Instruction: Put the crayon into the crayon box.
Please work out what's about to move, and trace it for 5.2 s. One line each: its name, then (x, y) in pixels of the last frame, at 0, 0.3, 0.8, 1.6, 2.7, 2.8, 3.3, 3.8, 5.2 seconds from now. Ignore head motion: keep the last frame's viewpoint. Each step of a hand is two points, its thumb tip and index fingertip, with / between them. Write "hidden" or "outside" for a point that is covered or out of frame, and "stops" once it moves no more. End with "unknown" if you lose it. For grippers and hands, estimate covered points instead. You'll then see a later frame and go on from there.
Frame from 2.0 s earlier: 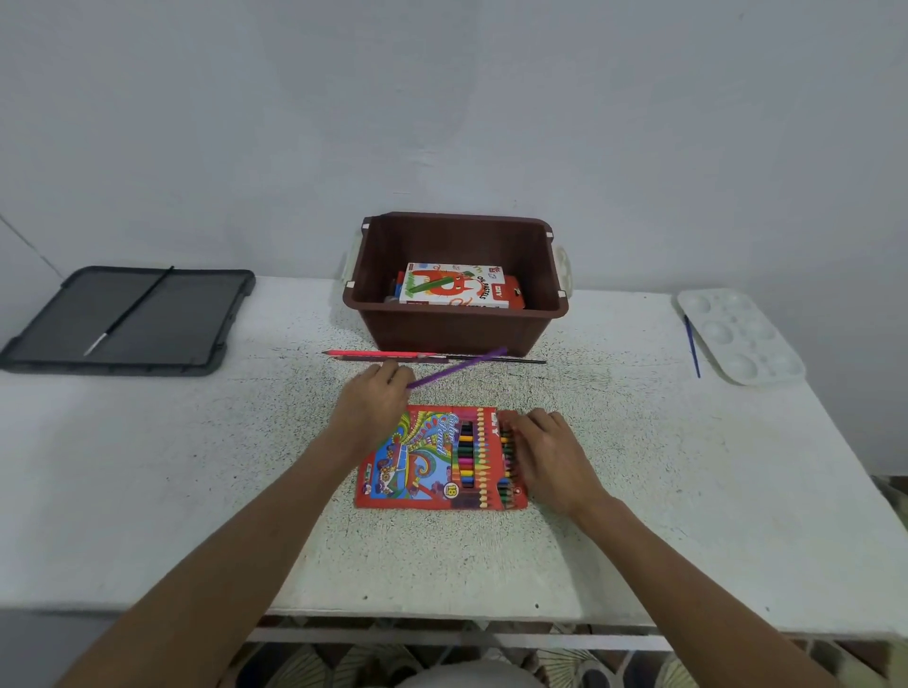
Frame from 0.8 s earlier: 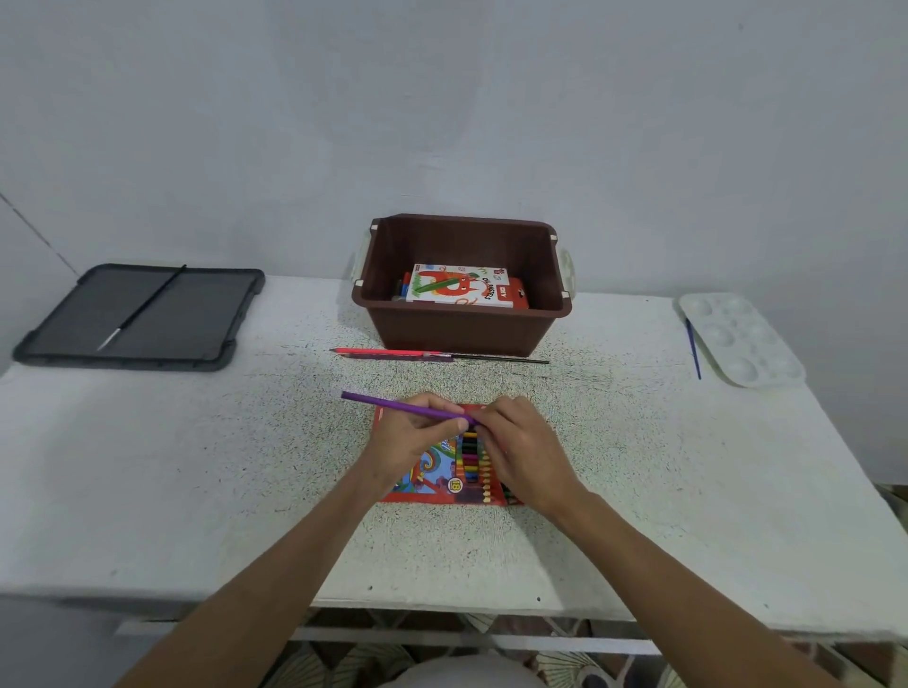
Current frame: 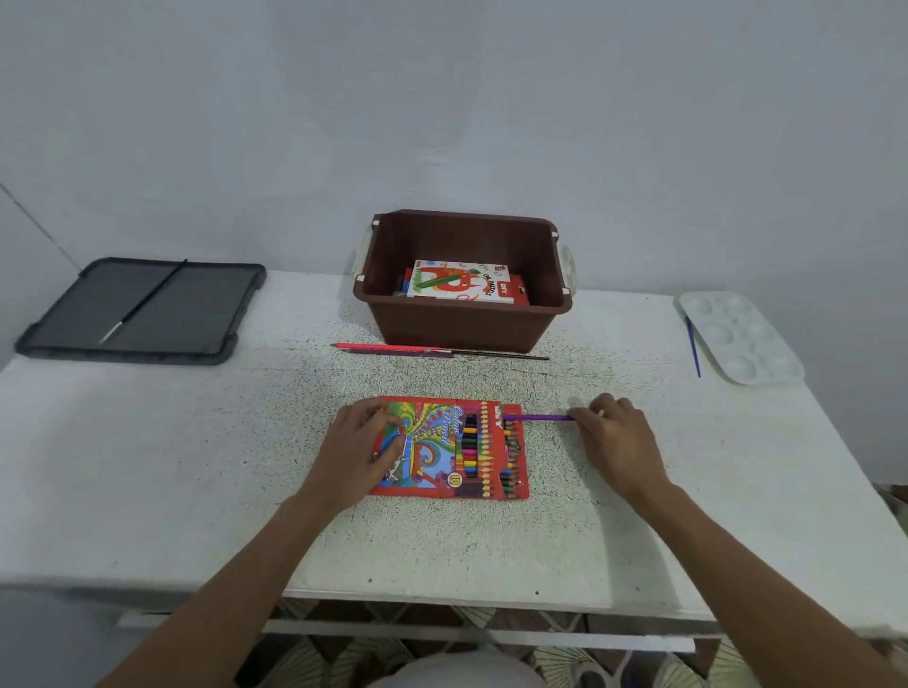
dark plum colored pencil: (399, 352) (399, 352) (399, 352) (413, 372) (524, 409) (552, 405) (518, 409) hidden hidden
left hand: (401, 442)/(394, 425) (401, 442)/(396, 423) (378, 388)/(382, 368) (385, 385)/(383, 374) (395, 392)/(389, 385) (395, 409)/(389, 395) (401, 425)/(392, 406) (399, 426)/(393, 408) (387, 362)/(381, 354)
right hand: (585, 432)/(578, 418) (500, 448)/(508, 417) (520, 429)/(507, 408) (517, 429)/(505, 409) (574, 414)/(567, 402) (606, 409)/(597, 401) (545, 418)/(543, 407) (511, 441)/(509, 414) (515, 412)/(512, 381)

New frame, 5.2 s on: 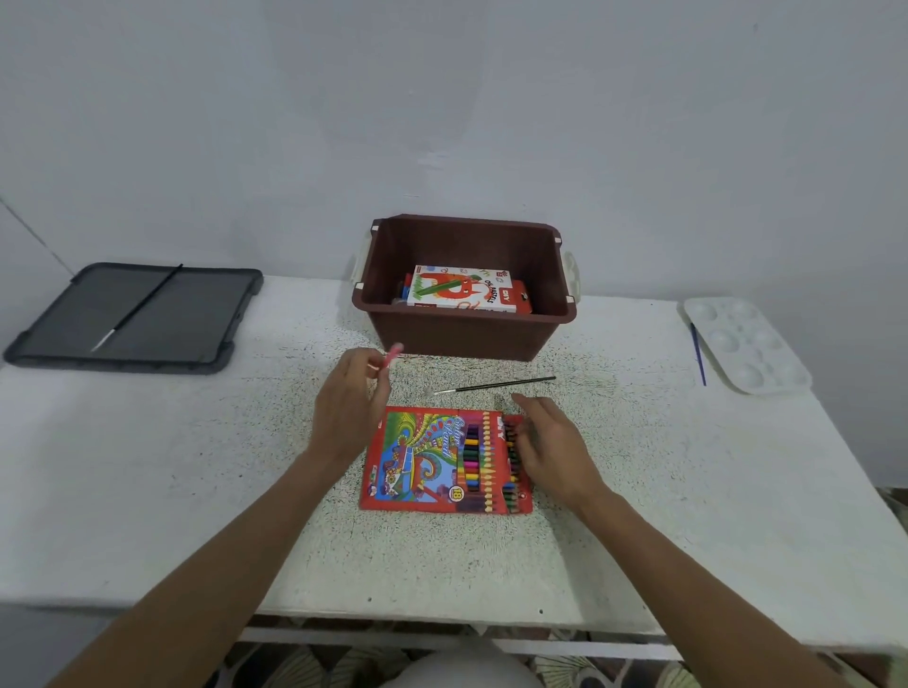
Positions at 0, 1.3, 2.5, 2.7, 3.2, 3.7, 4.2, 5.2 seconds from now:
bright pink colored pencil: (390, 356) (561, 418) (561, 415) (563, 418) (559, 417) (540, 420) (518, 419) hidden
left hand: (386, 373)/(381, 364) (399, 438)/(392, 418) (399, 439)/(391, 420) (400, 439)/(392, 420) (399, 437)/(391, 418) (399, 439)/(391, 417) (400, 439)/(393, 417) (427, 463)/(412, 413)
right hand: (518, 424)/(515, 392) (621, 430)/(613, 421) (624, 428)/(614, 413) (625, 430)/(616, 416) (620, 429)/(614, 416) (600, 441)/(588, 416) (549, 442)/(543, 421) (495, 455)/(520, 416)

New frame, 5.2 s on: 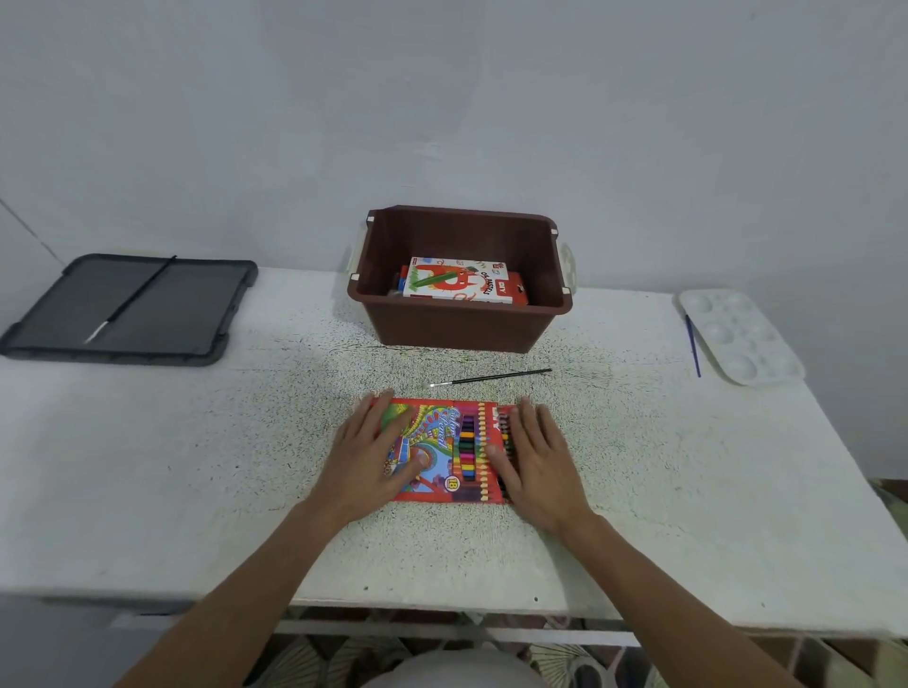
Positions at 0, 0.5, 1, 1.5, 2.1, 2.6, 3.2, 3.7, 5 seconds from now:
right hand: (491, 446)/(516, 407) (479, 445)/(512, 400) (483, 454)/(513, 399) (476, 472)/(518, 408) (473, 496)/(521, 422) (467, 506)/(517, 432) (466, 507)/(514, 436) (466, 504)/(512, 423) (501, 423)/(505, 404)

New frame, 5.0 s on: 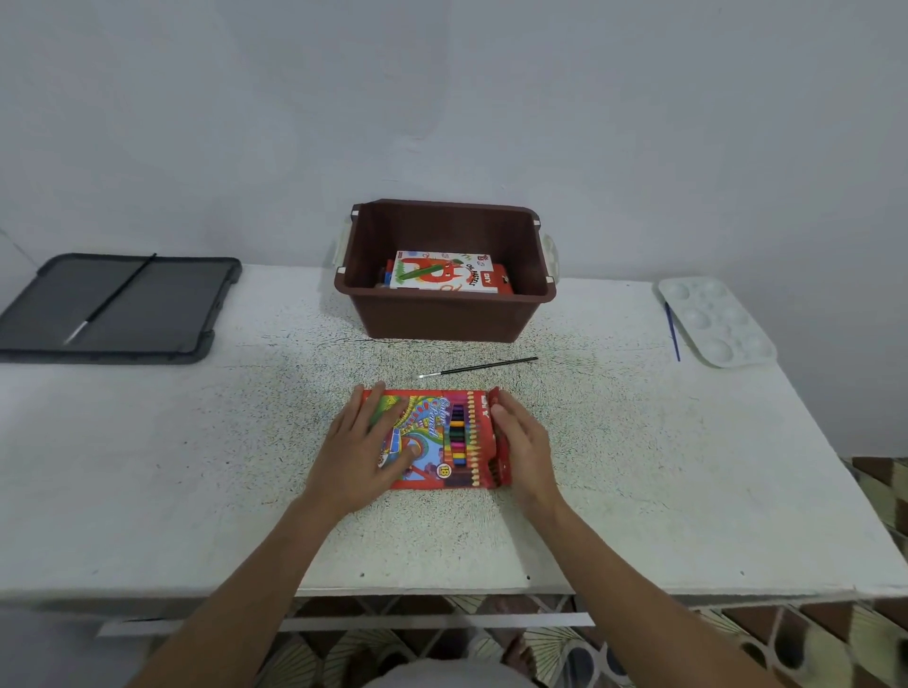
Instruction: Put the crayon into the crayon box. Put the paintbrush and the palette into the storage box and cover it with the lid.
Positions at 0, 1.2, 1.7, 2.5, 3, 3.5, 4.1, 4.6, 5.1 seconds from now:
red illustrated colored pencil box: (434, 440) (421, 440) (430, 445) (456, 307) (447, 229) (448, 266) stops
left hand: (415, 444)/(399, 394) (415, 442)/(400, 395) (392, 432)/(373, 414) (409, 285)/(402, 275) (430, 223)/(420, 218) (434, 259)/(417, 264) (450, 258)/(459, 257) (569, 316)/(582, 311) (584, 388)/(587, 362)
right hand: (490, 409)/(494, 392) (435, 430)/(465, 390) (483, 414)/(491, 391) (517, 290)/(525, 254) (482, 201)/(502, 183) (471, 243)/(487, 235) (519, 233)/(518, 218) (675, 306)/(661, 298) (690, 375)/(679, 380)

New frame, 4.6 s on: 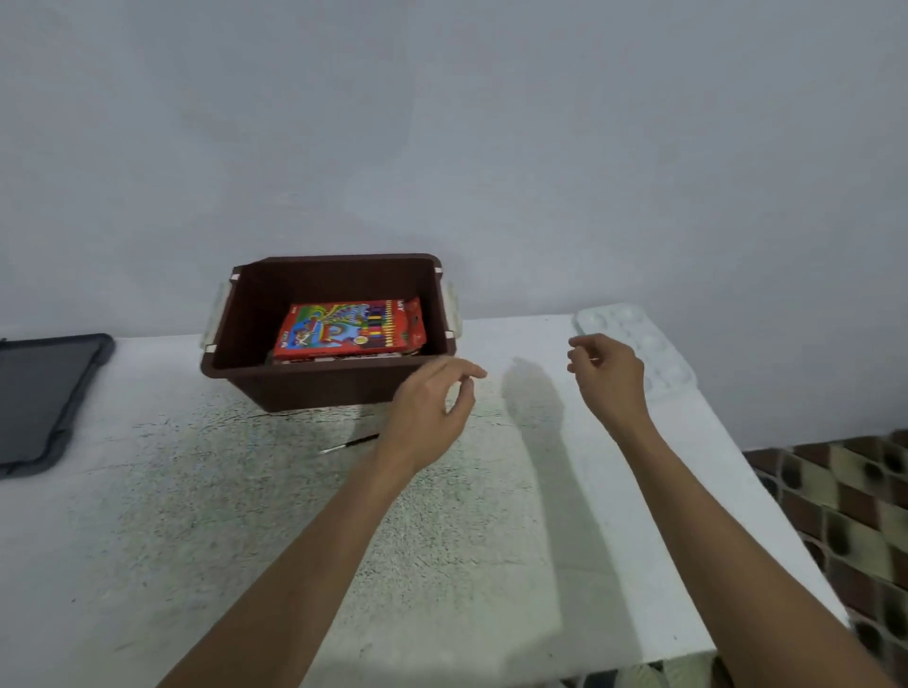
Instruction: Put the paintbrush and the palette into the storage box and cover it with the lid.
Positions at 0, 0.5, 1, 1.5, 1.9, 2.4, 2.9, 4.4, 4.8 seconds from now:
black paintbrush: (366, 438) (366, 438) (366, 438) (366, 438) (366, 438) (391, 435) (382, 450) (219, 492) (111, 496)
blue paintbrush: (596, 367) (598, 366) (608, 380) (581, 405) (568, 407) (503, 427) (435, 435) (243, 479) (140, 484)
left hand: (470, 381)/(484, 373) (506, 445)/(509, 414) (507, 445)/(509, 414) (508, 450)/(509, 415) (443, 430)/(444, 413) (339, 455)/(340, 443) (328, 455)/(330, 455) (191, 408)/(211, 409) outside
right hand: (584, 353)/(571, 345) (615, 415)/(605, 420) (613, 421)/(609, 410) (615, 425)/(604, 415) (575, 429)/(572, 439) (501, 453)/(492, 446) (438, 455)/(418, 448) (223, 489)/(206, 501) (112, 492)/(91, 505)

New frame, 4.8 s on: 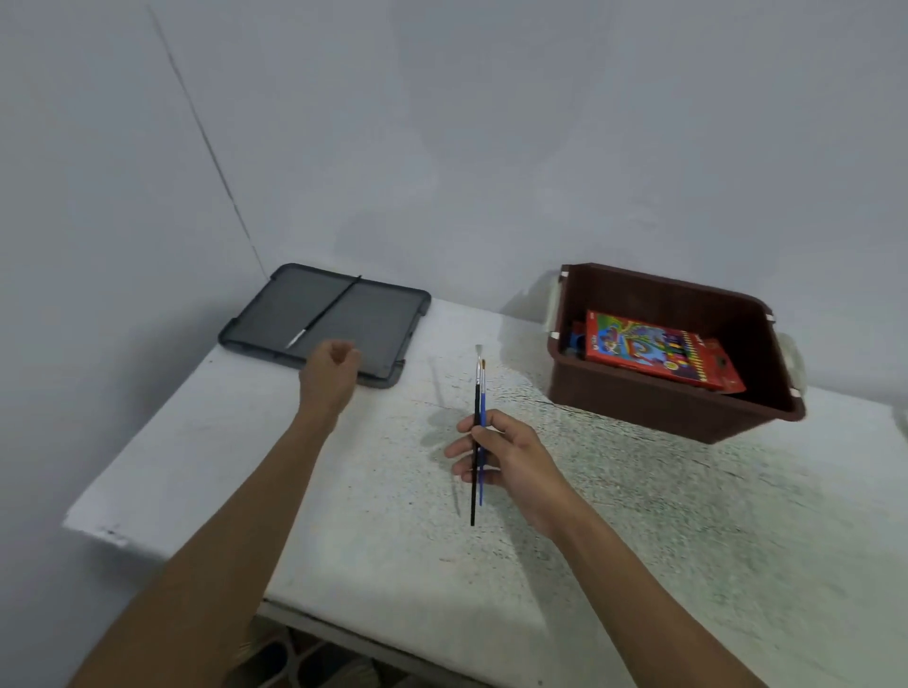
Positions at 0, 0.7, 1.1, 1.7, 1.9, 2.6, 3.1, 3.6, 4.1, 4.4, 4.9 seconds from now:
black paintbrush: (477, 434) (451, 431) (472, 422) (553, 480) (588, 486) (688, 464) (707, 369) (705, 443) (704, 510) (701, 469) (632, 436)
blue paintbrush: (482, 430) (452, 423) (473, 419) (565, 471) (604, 476) (714, 459) (725, 371) (725, 448) (728, 518) (725, 479) hidden
black paintbrush: (324, 312) (336, 315) (384, 350) (546, 476) (578, 482) (673, 458) (693, 364) (690, 438) (690, 504) (686, 463) (622, 435)
brown plastic storage box: (667, 352) (667, 352) (667, 352) (667, 352) (667, 352) (667, 352) (664, 355) (671, 428) (669, 488) (672, 491) (655, 479)
left hand: (359, 352)/(359, 348) (294, 333)/(293, 340) (349, 298)/(352, 300) (552, 403)/(551, 406) (597, 418)/(595, 410) (655, 390)/(657, 379) (621, 374)/(609, 363) (612, 464)/(602, 457) (609, 544)/(599, 529) (604, 435)/(600, 424) (561, 405)/(567, 394)
right hand: (480, 431)/(462, 435) (445, 424)/(429, 427) (467, 424)/(450, 426) (560, 472)/(538, 472) (597, 484)/(574, 484) (701, 456)/(683, 465) (733, 394)/(732, 379) (740, 468)/(733, 449) (740, 539)/(738, 530) (733, 493)/(732, 489) (652, 461)/(647, 430)

